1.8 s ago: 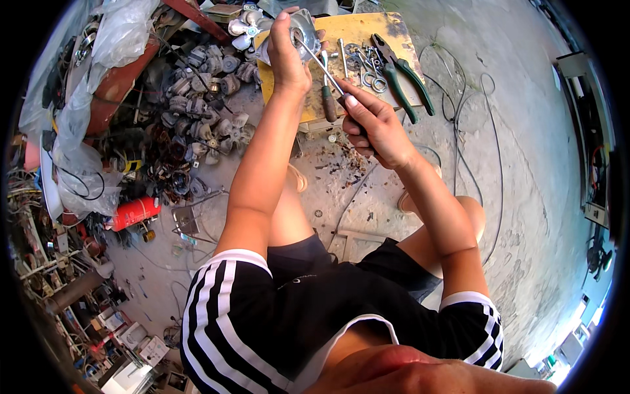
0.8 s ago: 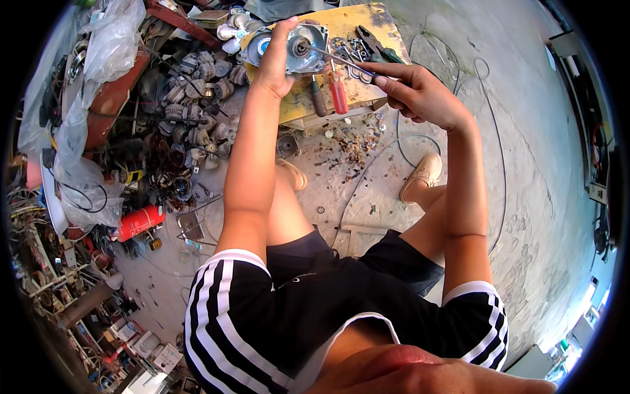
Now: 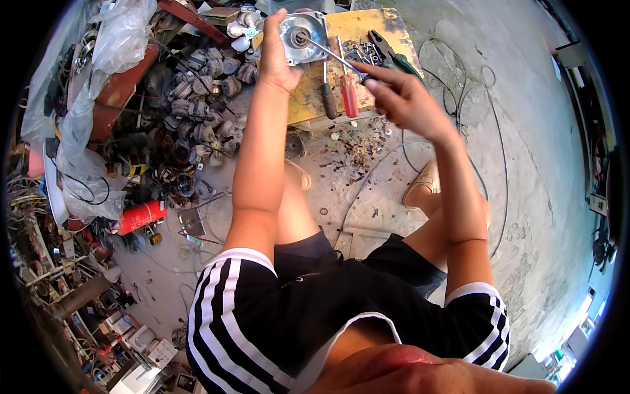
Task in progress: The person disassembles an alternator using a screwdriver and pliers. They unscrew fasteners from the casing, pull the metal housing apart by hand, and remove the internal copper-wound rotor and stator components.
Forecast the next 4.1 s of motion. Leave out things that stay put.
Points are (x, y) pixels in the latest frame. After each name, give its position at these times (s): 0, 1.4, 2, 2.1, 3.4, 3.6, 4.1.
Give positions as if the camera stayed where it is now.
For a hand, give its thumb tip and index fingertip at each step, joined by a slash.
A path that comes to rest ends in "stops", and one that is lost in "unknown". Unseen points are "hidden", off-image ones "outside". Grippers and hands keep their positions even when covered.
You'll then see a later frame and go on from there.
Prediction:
square silver metal motor end cover: (303, 37) (309, 42) (314, 40) (315, 40) (359, 64) (343, 52) (340, 48)
long black-handled screwdriver: (357, 71) (364, 80) (342, 82) (342, 82) (401, 81) (417, 85) (413, 82)
left hand: (277, 12)/(311, 14) (288, 13)/(324, 18) (292, 15)/(323, 22) (292, 16)/(322, 22) (349, 27)/(383, 54) (327, 21)/(367, 42) (317, 15)/(357, 26)
right hand: (368, 84)/(354, 64) (370, 92)/(355, 73) (345, 97)/(337, 72) (343, 98)/(337, 71) (407, 92)/(403, 76) (427, 97)/(421, 79) (426, 95)/(414, 78)

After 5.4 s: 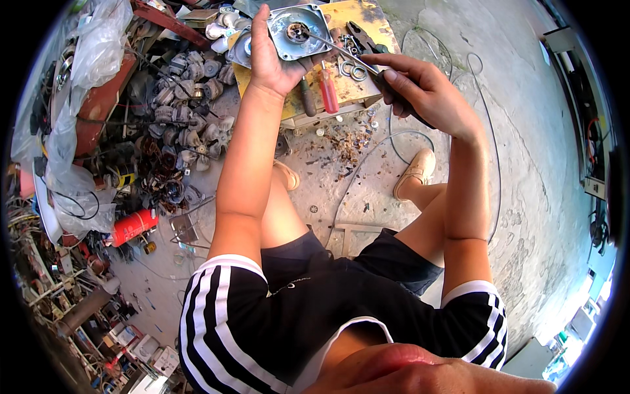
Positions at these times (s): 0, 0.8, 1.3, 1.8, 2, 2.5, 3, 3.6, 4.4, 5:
square silver metal motor end cover: (298, 33) (328, 51) (317, 42) (317, 43) (316, 41) (321, 41) (320, 39) (319, 25) (295, 31) (305, 41)
long black-handled screwdriver: (372, 70) (397, 72) (389, 75) (382, 76) (385, 74) (386, 74) (396, 67) (408, 58) (372, 58) (381, 61)
left hand: (258, 9)/(310, 4) (309, 14)/(348, 36) (292, 11)/(337, 25) (293, 12)/(337, 26) (288, 10)/(333, 21) (293, 9)/(337, 22) (298, 9)/(334, 24) (309, 1)/(315, 0) (253, 11)/(299, 0) (269, 11)/(327, 13)
right hand: (386, 74)/(365, 63) (403, 78)/(392, 67) (401, 88)/(386, 68) (393, 88)/(379, 69) (394, 82)/(379, 65) (397, 85)/(382, 70) (401, 74)/(387, 60) (416, 73)/(410, 52) (388, 72)/(375, 53) (403, 83)/(385, 57)

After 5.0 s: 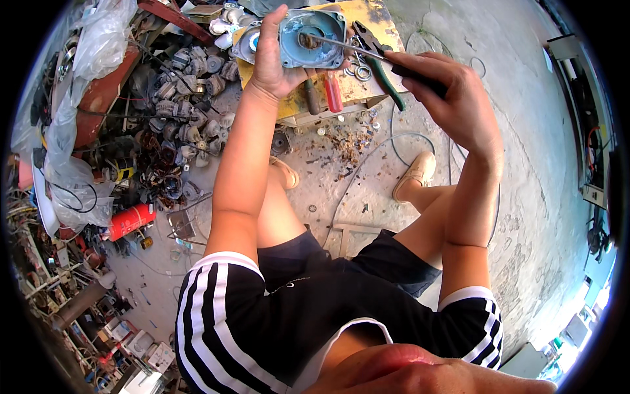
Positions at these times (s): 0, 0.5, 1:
long black-handled screwdriver: (388, 61) (403, 61) (393, 74)
left hand: (277, 7)/(335, 11) (287, 5)/(331, 11) (285, 12)/(322, 6)
right hand: (409, 84)/(392, 58) (427, 82)/(409, 57) (416, 94)/(401, 75)

